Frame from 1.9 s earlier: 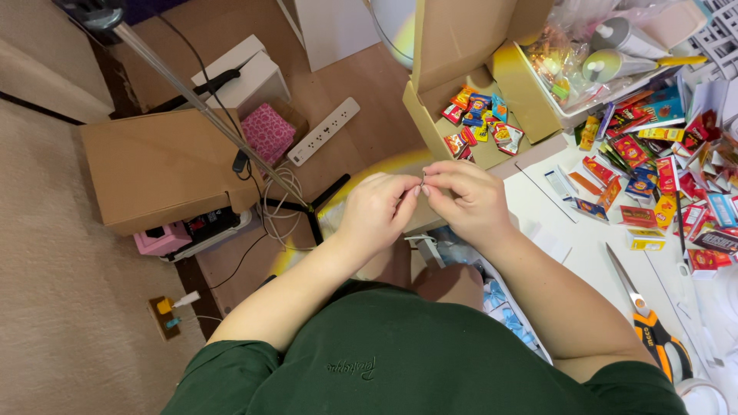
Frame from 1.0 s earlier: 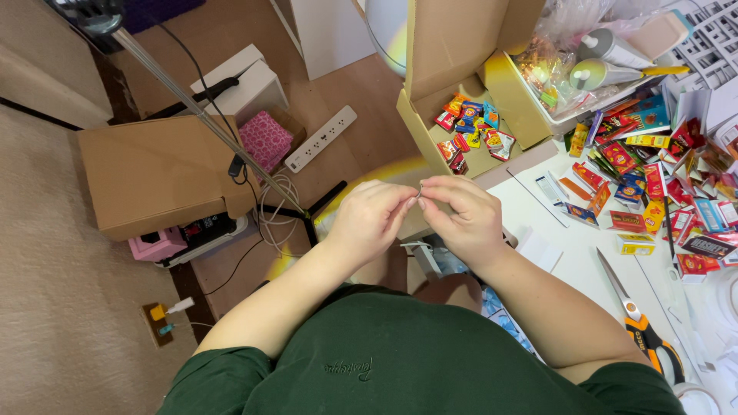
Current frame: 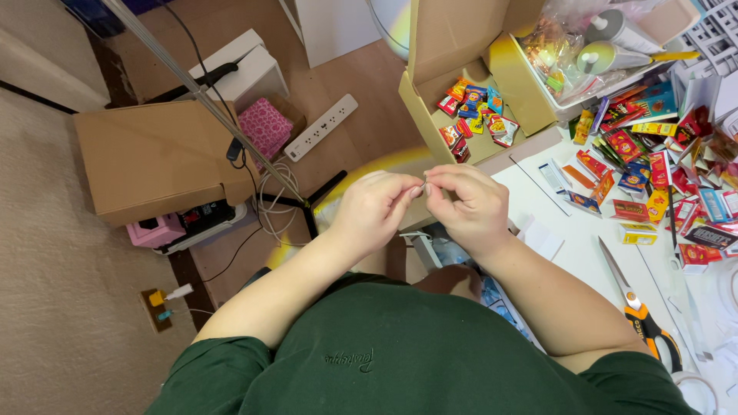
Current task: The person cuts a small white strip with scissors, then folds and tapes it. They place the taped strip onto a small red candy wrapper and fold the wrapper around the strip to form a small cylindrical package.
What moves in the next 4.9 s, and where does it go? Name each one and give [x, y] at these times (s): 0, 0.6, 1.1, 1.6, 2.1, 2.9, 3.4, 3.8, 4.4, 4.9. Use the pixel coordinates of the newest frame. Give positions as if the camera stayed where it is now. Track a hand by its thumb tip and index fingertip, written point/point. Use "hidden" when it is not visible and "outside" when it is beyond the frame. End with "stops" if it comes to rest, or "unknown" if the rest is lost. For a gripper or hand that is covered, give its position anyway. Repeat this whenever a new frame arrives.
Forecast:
small dark strip of tape: [424, 184] [423, 185] [421, 189] [422, 187] [422, 186] [438, 203] [490, 238] [518, 255] [559, 252] [550, 240]
left hand: [419, 188]/[422, 189] [416, 186]/[424, 189] [415, 188]/[423, 193] [417, 188]/[424, 190] [415, 188]/[423, 189] [428, 202]/[432, 204] [469, 232]/[476, 240] [499, 252]/[504, 262] [524, 251]/[527, 251] [502, 256]/[530, 247]
right hand: [426, 180]/[428, 183] [424, 185]/[426, 184] [426, 187]/[425, 187] [426, 185]/[424, 185] [424, 188]/[423, 187] [442, 196]/[448, 203] [601, 232]/[601, 225] [587, 251]/[588, 242] [557, 249]/[560, 246] [549, 243]/[548, 233]

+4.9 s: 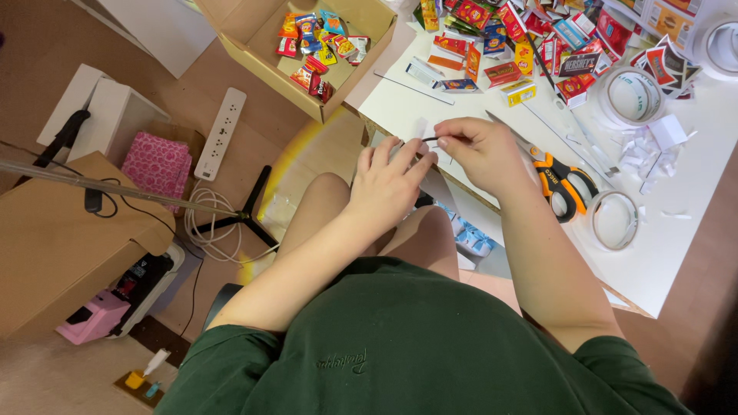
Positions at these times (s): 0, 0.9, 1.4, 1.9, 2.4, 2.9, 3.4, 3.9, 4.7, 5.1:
small red candy wrapper with white back: [424, 135] [424, 135] [424, 135] [424, 135] [424, 135] [424, 135] [424, 135] [449, 140] [440, 161] [430, 157]
small dark strip of tape: [430, 138] [435, 145] [434, 147] [432, 145] [436, 144] [435, 141] [436, 139] [452, 141] [439, 164] [432, 155]
left hand: [412, 174]/[429, 154] [403, 180]/[431, 158] [410, 179]/[433, 158] [417, 173]/[431, 158] [411, 173]/[431, 157] [410, 179]/[433, 154] [405, 179]/[433, 153] [411, 179]/[421, 146] [431, 179]/[432, 184] [424, 168]/[426, 177]
right hand: [443, 142]/[438, 133] [448, 138]/[447, 139] [445, 138]/[452, 134] [442, 144]/[451, 131] [462, 125]/[449, 121] [438, 144]/[446, 132] [461, 134]/[458, 125] [461, 144]/[457, 139] [481, 148]/[464, 154] [439, 176]/[438, 171]

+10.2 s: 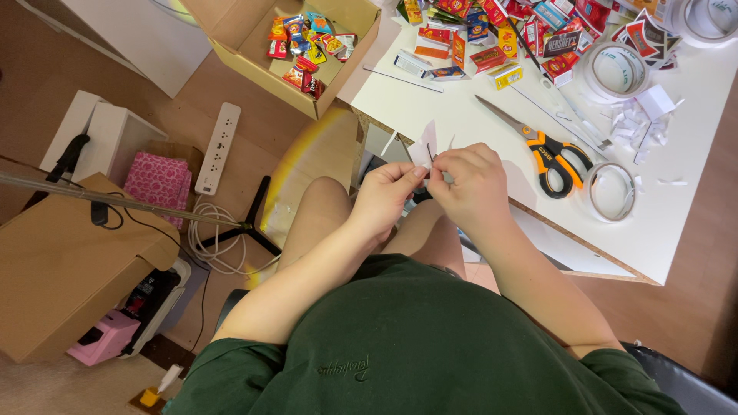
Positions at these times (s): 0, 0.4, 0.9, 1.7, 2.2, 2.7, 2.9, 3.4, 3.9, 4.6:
small red candy wrapper with white back: [424, 148] [423, 149] [422, 148] [434, 139] [448, 147] [440, 152] [444, 156] [452, 141] stops
small dark strip of tape: [430, 151] [430, 151] [428, 151] [433, 143] [445, 147] [439, 152] [443, 158] [450, 140] hidden hidden
left hand: [424, 167]/[427, 173] [420, 164]/[424, 172] [419, 166]/[424, 171] [415, 154]/[422, 157] [426, 149]/[432, 149] [425, 150]/[425, 148] [414, 142]/[426, 144] [419, 173]/[429, 163] [426, 177]/[439, 157] [425, 174]/[438, 154]
right hand: [438, 166]/[437, 169] [441, 167]/[436, 170] [441, 167]/[435, 167] [520, 135]/[515, 141] [472, 150]/[462, 150] [451, 164]/[447, 170] [455, 166]/[450, 166] [459, 148]/[458, 141] stops

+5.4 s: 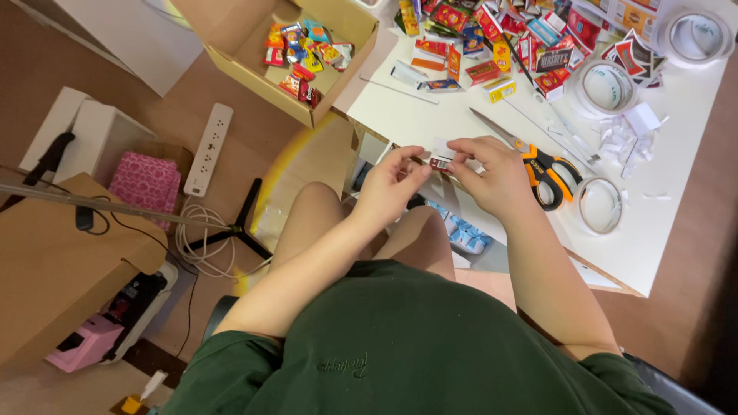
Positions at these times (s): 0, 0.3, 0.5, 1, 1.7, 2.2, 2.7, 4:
small red candy wrapper with white back: [442, 156] [435, 163] [434, 165] [434, 157] [432, 163] [431, 162] [421, 155] [422, 171]
small dark strip of tape: [444, 158] [435, 162] [435, 166] [434, 163] [431, 164] [430, 165] [418, 159] [423, 165]
left hand: [427, 169]/[422, 150] [425, 171]/[428, 169] [425, 171]/[427, 168] [423, 172]/[426, 170] [425, 180]/[430, 177] [417, 175]/[421, 171] [403, 166]/[407, 164] [413, 172]/[416, 170]
right hand: [452, 164]/[449, 147] [442, 177]/[446, 149] [440, 179]/[443, 150] [436, 168]/[435, 167] [437, 172]/[434, 173] [443, 173]/[441, 171] [479, 155]/[476, 159] [430, 171]/[429, 159]

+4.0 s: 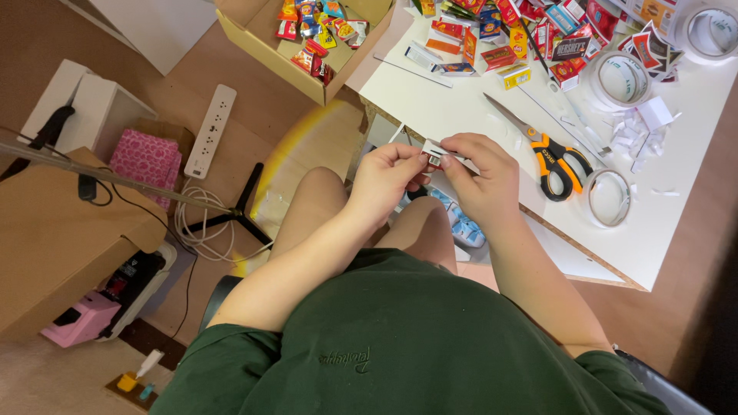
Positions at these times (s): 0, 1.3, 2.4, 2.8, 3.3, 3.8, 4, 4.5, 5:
small red candy wrapper with white back: [435, 156] [443, 171] [448, 165] [448, 168] [448, 166] [446, 167] [446, 167] [440, 162] [437, 163]
left hand: [425, 157]/[428, 155] [428, 166]/[438, 164] [439, 165]/[438, 153] [439, 166]/[434, 163] [438, 167]/[432, 167] [438, 169]/[432, 170] [439, 171]/[430, 170] [434, 165]/[425, 167] [447, 172]/[440, 160]
right hand: [443, 156]/[443, 144] [458, 168]/[445, 165] [464, 156]/[474, 147] [459, 162]/[467, 143] [457, 161]/[467, 141] [451, 167]/[461, 144] [450, 167]/[462, 145] [431, 184]/[449, 138] [437, 185]/[447, 144]

